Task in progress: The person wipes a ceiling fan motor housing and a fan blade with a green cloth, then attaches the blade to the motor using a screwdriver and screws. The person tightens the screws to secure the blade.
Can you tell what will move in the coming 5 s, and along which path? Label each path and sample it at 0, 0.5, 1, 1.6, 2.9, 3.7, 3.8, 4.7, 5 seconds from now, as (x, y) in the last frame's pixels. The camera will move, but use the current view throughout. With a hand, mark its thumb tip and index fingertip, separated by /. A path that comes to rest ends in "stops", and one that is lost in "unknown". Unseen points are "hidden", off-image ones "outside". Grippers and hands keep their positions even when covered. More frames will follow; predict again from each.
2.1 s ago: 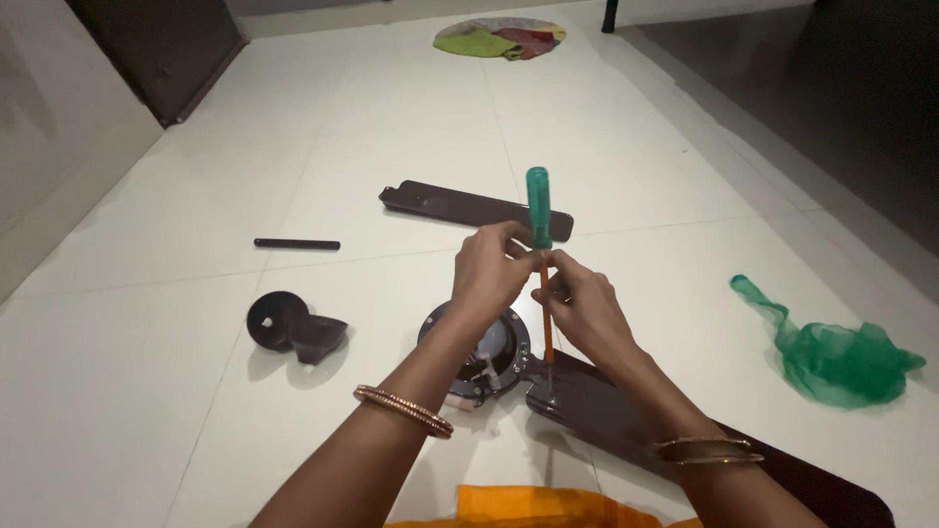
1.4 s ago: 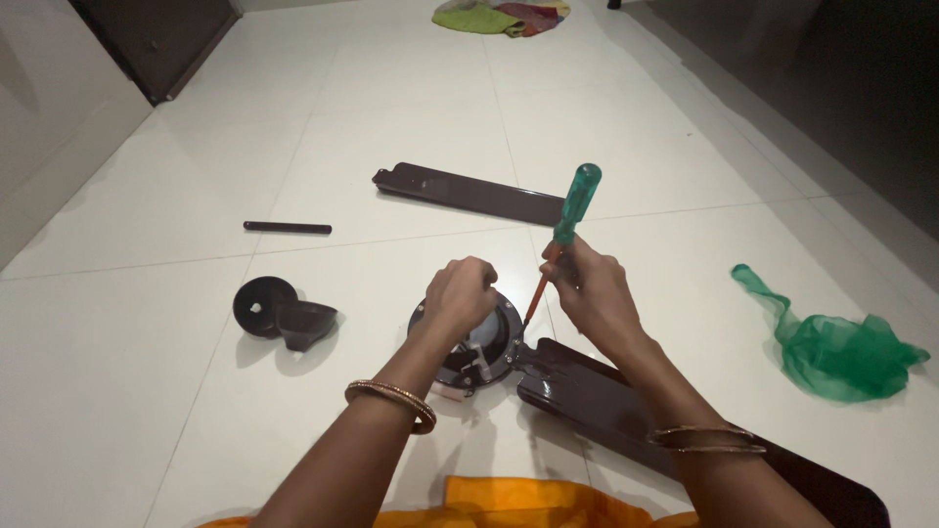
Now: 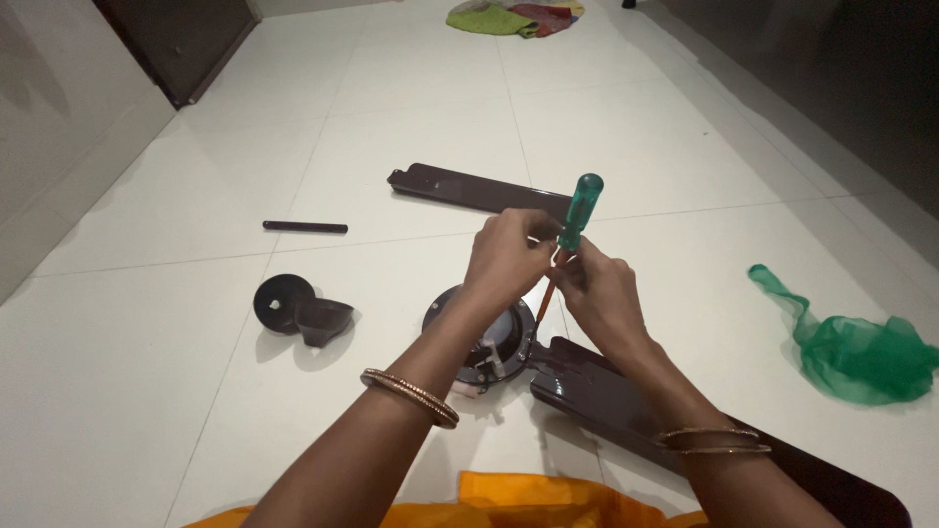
screwdriver with green handle and orange shaft: (560, 263) (557, 264) (559, 262) (564, 258) (537, 284) (534, 285) (535, 285) (658, 257) (685, 297)
left hand: (556, 246)/(561, 237) (585, 235)/(572, 223) (579, 237)/(566, 237) (579, 253)/(573, 218) (546, 263)/(541, 248) (561, 243)/(550, 226) (563, 241)/(551, 225) (533, 179)/(524, 186) (504, 215)/(499, 239)
right hand: (552, 273)/(559, 258) (558, 270)/(560, 256) (553, 273)/(554, 272) (558, 267)/(554, 256) (537, 295)/(539, 297) (533, 287)/(530, 282) (532, 286)/(528, 281) (621, 234)/(618, 224) (660, 288)/(645, 282)

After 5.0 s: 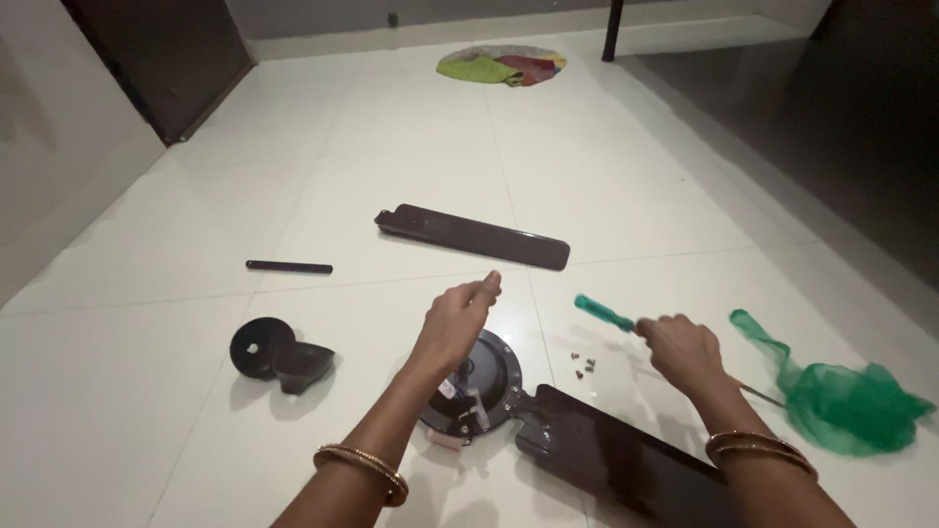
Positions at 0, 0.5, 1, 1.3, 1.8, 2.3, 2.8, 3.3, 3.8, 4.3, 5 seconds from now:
screwdriver with green handle and orange shaft: (682, 349) (712, 384) stops
thin green cloth: (845, 406) (845, 406) (845, 406) (845, 406) (845, 406) (845, 406) (845, 406) (845, 406) (845, 406) (845, 375) (782, 277)
left hand: (497, 274)/(493, 295) (468, 336)/(473, 327) (466, 343)/(469, 337) (456, 336)/(458, 330) (401, 330)/(400, 323) (434, 350)/(422, 343) (438, 350)/(431, 352) (438, 363)/(435, 366) (436, 361)/(423, 343) (466, 337)/(468, 345) (423, 342)/(430, 334)
right hand: (657, 341)/(641, 335) (675, 368)/(666, 367) (662, 358)/(660, 354) (595, 356)/(593, 341) (587, 375)/(587, 340) (567, 459)/(572, 395) (526, 442)/(552, 397) (542, 420)/(547, 382) (528, 411)/(541, 436) (534, 413)/(526, 414) (540, 376)/(548, 367)

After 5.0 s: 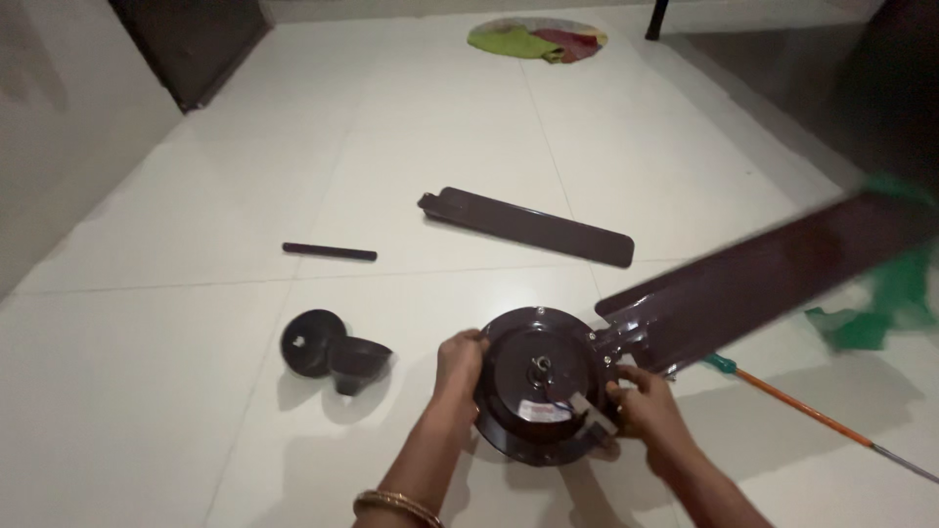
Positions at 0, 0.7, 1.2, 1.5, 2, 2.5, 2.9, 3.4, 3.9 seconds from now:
dark brown fan motor with attached blade: (543, 384) (531, 411) (553, 410) (544, 432) (512, 428) (512, 432) (510, 435) (510, 431) (509, 425)
thin green cloth: (889, 286) (654, 203) (661, 219) stops
left hand: (481, 343)/(484, 334) (482, 356)/(477, 354) (484, 395)/(480, 393) (485, 449)/(478, 447) (451, 432)/(456, 458) (452, 439)/(462, 472) (447, 435)/(455, 470) (450, 439)/(454, 468) (449, 406)/(452, 412)
right hand: (614, 387)/(616, 375) (599, 396)/(591, 394) (608, 359)/(598, 347) (567, 367)/(551, 357) (505, 362)/(496, 355) (505, 364)/(490, 362) (504, 368)/(489, 364) (504, 365)/(484, 358) (565, 366)/(559, 371)

